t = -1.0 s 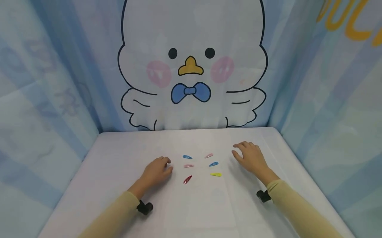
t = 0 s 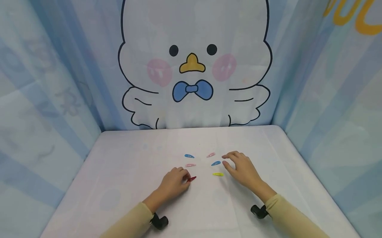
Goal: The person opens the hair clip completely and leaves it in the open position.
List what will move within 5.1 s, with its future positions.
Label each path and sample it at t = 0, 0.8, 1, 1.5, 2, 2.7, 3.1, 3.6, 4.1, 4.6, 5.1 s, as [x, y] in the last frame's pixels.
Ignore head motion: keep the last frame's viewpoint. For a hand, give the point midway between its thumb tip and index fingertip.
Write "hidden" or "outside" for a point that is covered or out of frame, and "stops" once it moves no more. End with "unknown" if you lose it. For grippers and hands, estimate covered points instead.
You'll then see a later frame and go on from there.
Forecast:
red snap hair clip: [191, 179] [193, 177] [193, 178] [197, 174] [199, 177] [203, 173] [206, 175] stops
left hand: [190, 181] [191, 177] [191, 177] [196, 172] [198, 171] [200, 171] stops
right hand: [224, 160] [223, 165] [222, 166] [222, 165] [221, 167] [215, 166] [211, 172] [213, 176] stops

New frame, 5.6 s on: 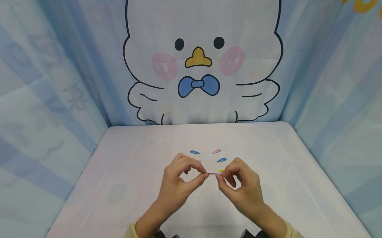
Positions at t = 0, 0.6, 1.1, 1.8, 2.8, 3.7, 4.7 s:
red snap hair clip: [212, 174] [209, 170] [210, 169] [207, 167] [202, 170] [199, 172] [199, 172]
left hand: [207, 172] [205, 170] [204, 170] [203, 167] [199, 170] stops
right hand: [221, 175] [219, 174] [218, 169] [221, 166] [226, 168] [227, 172] [229, 166]

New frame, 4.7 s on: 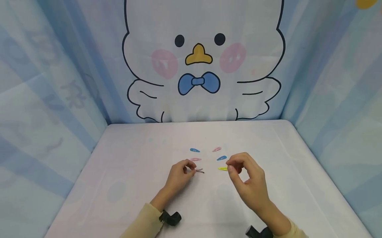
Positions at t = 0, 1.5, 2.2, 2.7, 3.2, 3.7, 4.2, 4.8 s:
yellow snap hair clip: [224, 169] [224, 169] [224, 168] [225, 168] [224, 163] [219, 161] [213, 163] [210, 172]
left hand: [197, 168] [212, 181] [215, 183] [215, 181] [214, 179] [212, 175] [210, 171] [208, 170]
right hand: [229, 165] [227, 162] [226, 168] [226, 169] [228, 165] [223, 164] [219, 166] [216, 177]

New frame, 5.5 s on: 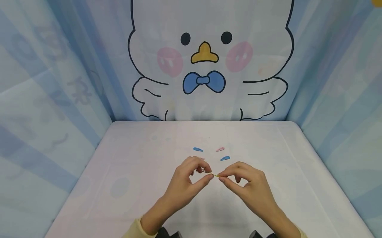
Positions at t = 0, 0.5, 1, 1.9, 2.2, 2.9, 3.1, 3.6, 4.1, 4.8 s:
yellow snap hair clip: [216, 175] [216, 174] [214, 172] [213, 169] [213, 169] [214, 168] [214, 167] [216, 166] [220, 164] [222, 166]
left hand: [212, 173] [211, 172] [208, 168] [209, 169] [209, 170] [210, 170] [211, 170] [209, 170] [206, 169] [204, 170]
right hand: [220, 177] [223, 174] [222, 173] [222, 170] [223, 168] [222, 166] [221, 166] [221, 166] [224, 164] [226, 165]

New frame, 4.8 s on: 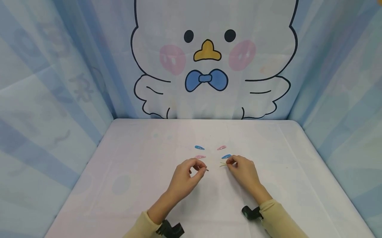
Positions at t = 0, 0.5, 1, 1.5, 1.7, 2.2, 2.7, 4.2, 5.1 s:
pink snap hair clip: [201, 157] [201, 157] [201, 157] [201, 157] [201, 157] [203, 156] [204, 157] [214, 166] [216, 162]
left hand: [207, 168] [207, 164] [203, 156] [202, 155] [202, 155] [202, 155] [203, 157] [213, 165] [215, 161]
right hand: [228, 163] [228, 166] [228, 164] [227, 165] [227, 164] [226, 165] [224, 169] [219, 166] [223, 162]

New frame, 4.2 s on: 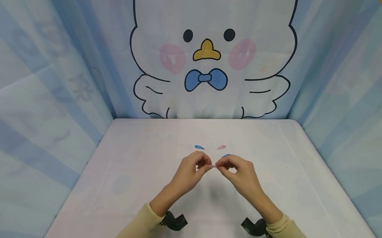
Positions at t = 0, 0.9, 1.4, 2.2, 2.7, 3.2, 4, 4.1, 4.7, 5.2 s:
pink snap hair clip: [214, 166] [215, 161] [216, 157] [215, 155] [211, 155] [205, 155] stops
left hand: [212, 165] [215, 161] [213, 157] [209, 156] [207, 155] [202, 156] [200, 157] [200, 157] [199, 157] [205, 158]
right hand: [218, 165] [223, 162] [223, 158] [223, 158] [224, 159] [225, 159] [226, 159] [226, 159] [227, 157] [229, 154]

